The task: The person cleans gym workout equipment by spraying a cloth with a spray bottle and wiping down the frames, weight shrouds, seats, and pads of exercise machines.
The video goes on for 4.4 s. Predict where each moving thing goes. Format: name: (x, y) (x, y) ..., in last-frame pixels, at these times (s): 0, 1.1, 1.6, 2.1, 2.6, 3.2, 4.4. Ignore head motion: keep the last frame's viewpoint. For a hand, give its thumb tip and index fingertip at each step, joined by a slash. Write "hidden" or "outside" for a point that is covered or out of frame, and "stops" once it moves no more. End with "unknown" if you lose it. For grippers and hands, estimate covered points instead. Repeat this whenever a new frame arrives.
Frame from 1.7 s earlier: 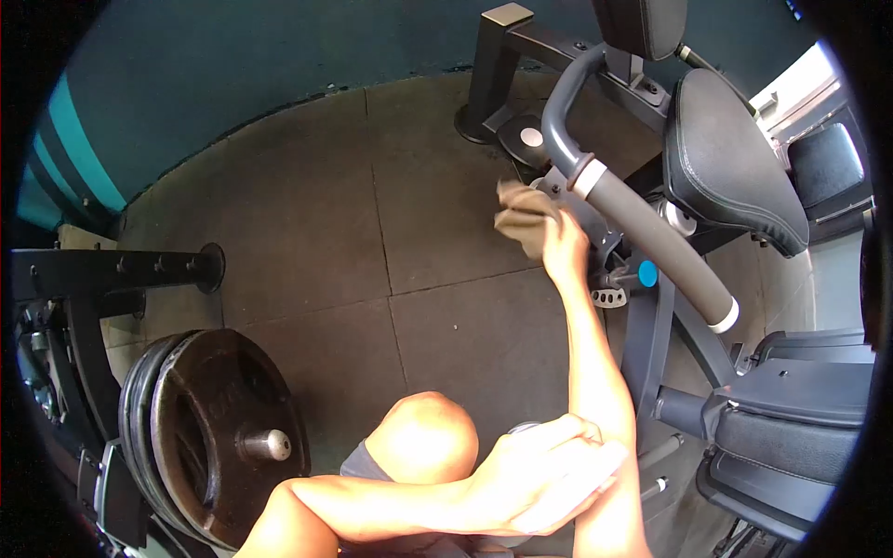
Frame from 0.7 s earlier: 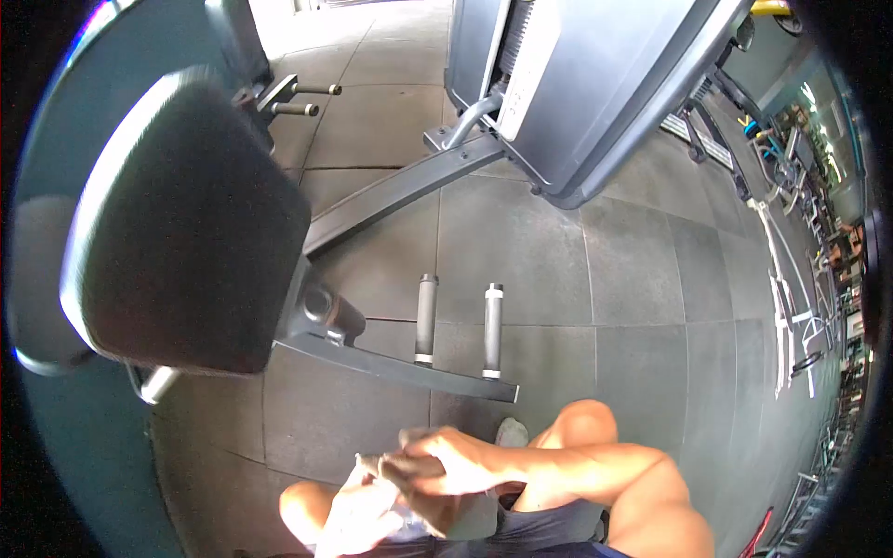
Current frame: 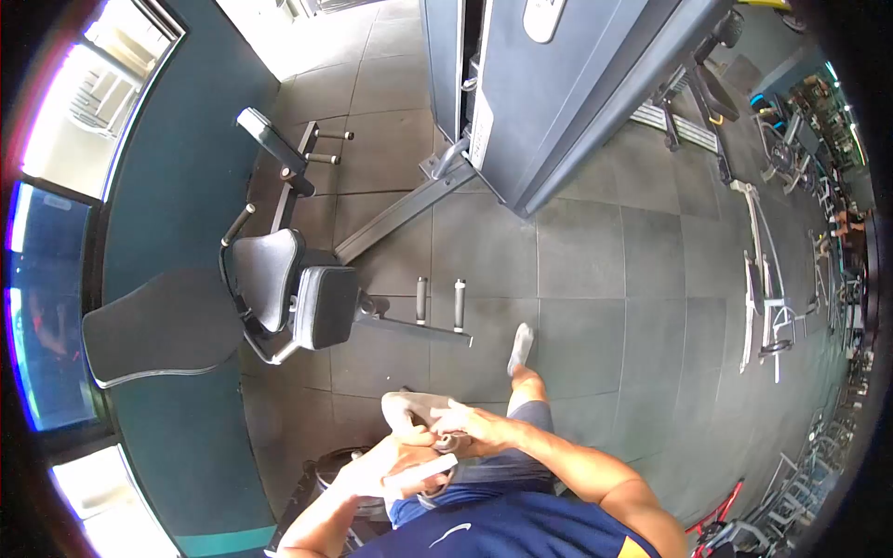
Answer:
brown cleaning cloth: (419, 418) (508, 192) (462, 168) (459, 180) (454, 178) (435, 196) (354, 242)
clear spray bottle: (424, 477) (547, 236) (452, 210) (415, 247) (420, 251) (416, 248) (394, 272)
left hand: (440, 483)/(442, 471) (556, 244)/(544, 203) (465, 208)/(457, 205) (419, 245)/(418, 255) (418, 251)/(418, 260) (413, 249)/(413, 260) (400, 268)/(401, 273)
right hand: (456, 450)/(435, 428) (529, 168)/(502, 196) (470, 177)/(474, 161) (459, 182)/(455, 166) (456, 179)/(454, 167) (438, 208)/(431, 193) (353, 251)/(343, 245)

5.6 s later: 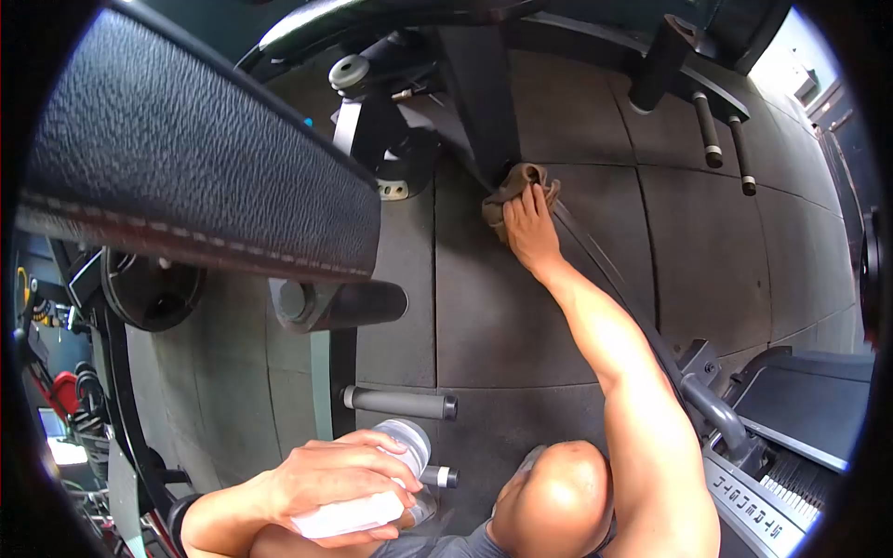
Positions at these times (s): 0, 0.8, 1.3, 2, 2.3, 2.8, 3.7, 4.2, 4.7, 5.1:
brown cleaning cloth: (519, 193) (535, 192) (647, 352) (720, 396) (714, 387) (720, 377) hidden hidden hidden hidden
clear spray bottle: (391, 463) (434, 463) (520, 486) (507, 533) (483, 529) (508, 541) hidden hidden hidden hidden
left hand: (402, 529)/(407, 502) (446, 535)/(447, 507) (512, 545)/(475, 513) outside/(481, 550) outside/(468, 557) outside unknown
right hand: (506, 220)/(509, 200) (508, 200)/(518, 176) (617, 377)/(651, 340) (692, 369)/(718, 343) (701, 359)/(723, 350) (701, 373)/(717, 364) unknown

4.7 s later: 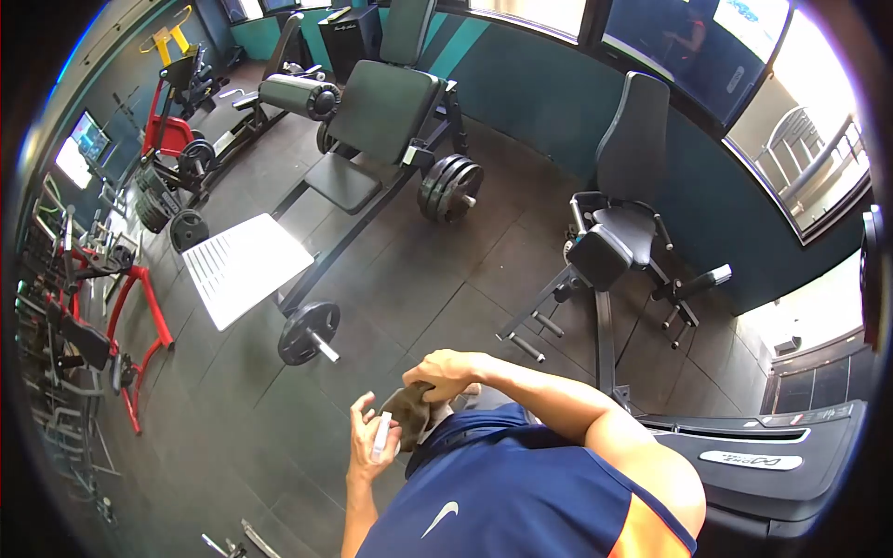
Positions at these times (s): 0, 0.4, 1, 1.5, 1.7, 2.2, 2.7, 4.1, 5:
brown cleaning cloth: (412, 410) (423, 308) (489, 161) (539, 106) (563, 106) (615, 115) (607, 125) (540, 196) (581, 235)
clear spray bottle: (381, 435) (411, 338) (462, 162) (516, 107) (545, 105) (594, 106) (602, 104) (563, 169) (570, 181)
left hand: (401, 430)/(395, 423) (427, 342)/(427, 333) (470, 166)/(472, 160) (517, 111)/(531, 104) (544, 109)/(558, 104) (591, 109)/(605, 112) (589, 98)/(597, 106) (557, 168)/(560, 173) (564, 168)/(568, 179)
right hand: (432, 399)/(416, 389) (433, 308)/(422, 296) (505, 173)/(505, 176) (537, 107)/(537, 108) (564, 106)/(564, 107) (620, 115)/(622, 123) (594, 126)/(589, 129) (543, 192)/(539, 199) (584, 225)/(582, 229)

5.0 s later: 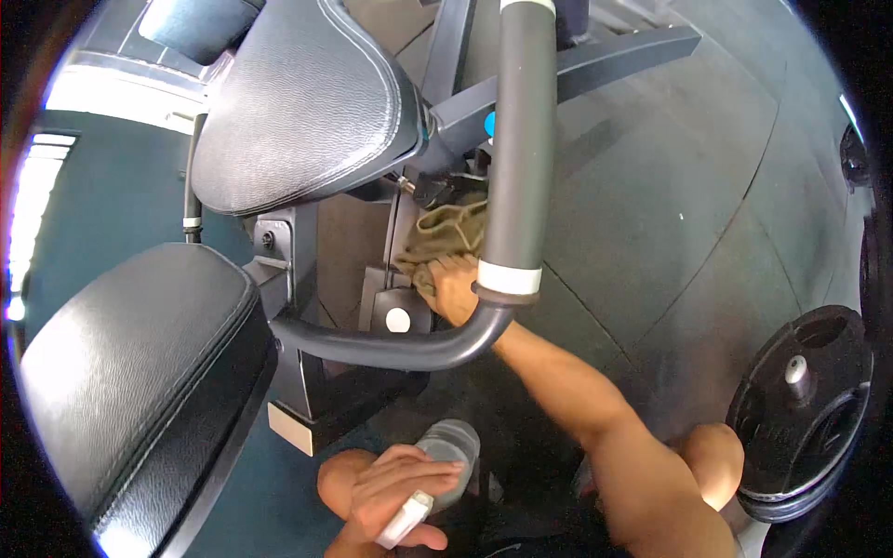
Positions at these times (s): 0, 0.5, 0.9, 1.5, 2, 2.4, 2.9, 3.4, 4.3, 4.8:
brown cleaning cloth: (444, 240) (438, 195) (452, 237) (409, 183) (411, 214) (404, 311) (399, 314) (372, 331) (374, 382) (371, 387)
clear spray bottle: (440, 467) (412, 513) (419, 531) (397, 535) (385, 551) outside outside (396, 529) outside outside
left hand: (458, 548)/(449, 478) (433, 552)/(432, 494) (464, 539)/(455, 489) (444, 556)/(437, 516) outside/(425, 530) outside outside/(425, 556) outside/(428, 535) outside/(461, 556) outside
right hand: (419, 277)/(430, 264) (413, 237)/(405, 200) (437, 293)/(440, 277) (368, 193)/(374, 170) (380, 256)/(386, 238) (373, 354)/(362, 313) (374, 345)/(367, 307) (333, 359)/(349, 356) (353, 369)/(350, 372) (340, 401)/(348, 404)

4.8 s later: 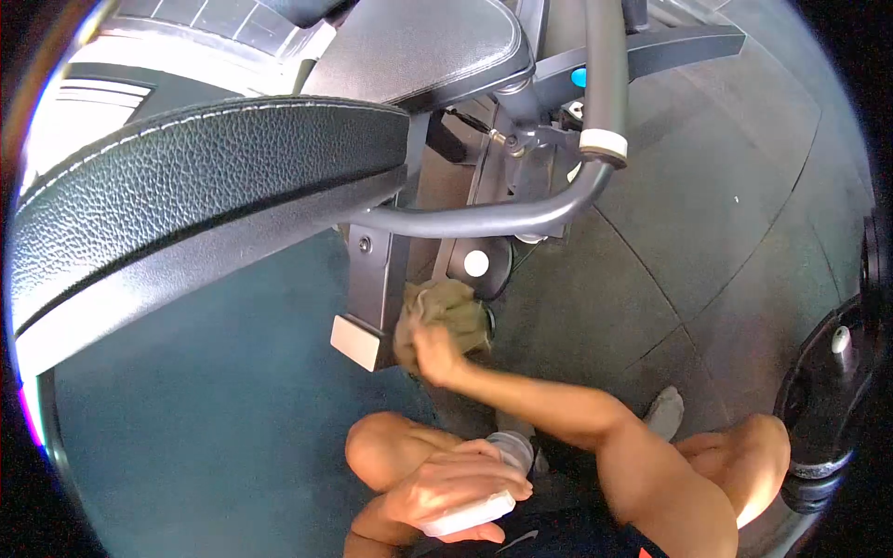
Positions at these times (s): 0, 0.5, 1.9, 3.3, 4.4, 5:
brown cleaning cloth: (444, 318) (409, 261) (475, 158) (557, 306) (478, 198) (487, 196)
clear spray bottle: (500, 466) (486, 472) (521, 465) (592, 338) stops
left hand: (506, 538)/(519, 495) (482, 557)/(507, 509) (520, 553)/(541, 502) (550, 276)/(554, 250) (464, 177)/(471, 190) (467, 128)/(471, 134)
right hand: (411, 325)/(416, 336) (343, 301)/(351, 290) (409, 184)/(406, 150) (582, 336)/(552, 303) (636, 228)/(633, 230) (640, 219)/(635, 223)

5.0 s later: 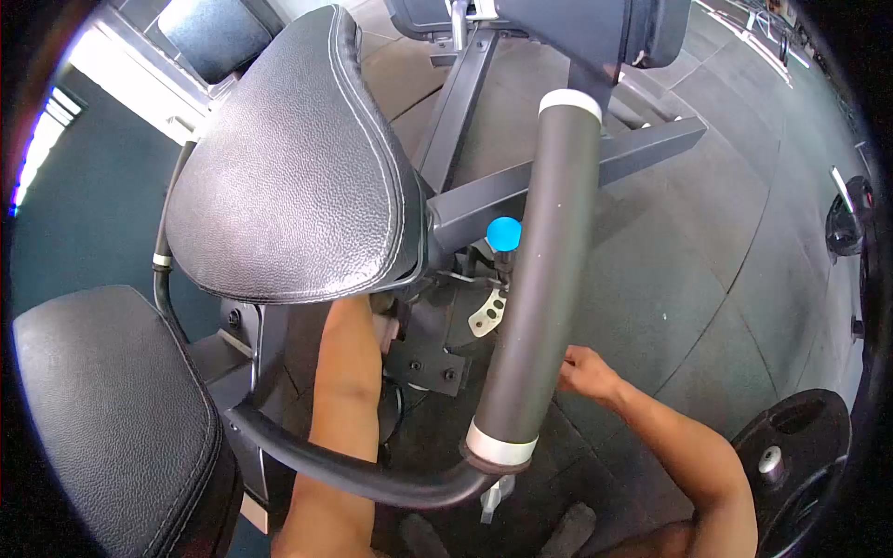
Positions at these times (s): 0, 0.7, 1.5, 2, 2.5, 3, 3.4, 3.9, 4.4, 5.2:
brown cleaning cloth: (381, 318) (391, 316) (392, 300) (356, 290) (391, 314) (355, 307) (355, 298) (354, 288) (375, 312) (384, 521)
left hand: (365, 233)/(369, 238) (382, 232)/(373, 234) (396, 232)/(381, 228) (404, 229)/(388, 221) (371, 323)/(356, 318) (396, 256)/(377, 259) (408, 235)/(390, 240) (411, 228)/(393, 237) (374, 322)/(355, 321) (372, 504)/(360, 498)
right hand: (552, 366)/(546, 367) (567, 370)/(559, 370) (574, 374)/(568, 376) (554, 382)/(551, 387) (541, 413)/(541, 412) (560, 404)/(558, 403) (566, 380)/(561, 383) (571, 394)/(566, 395) (551, 419)/(552, 415) (473, 476)/(489, 437)

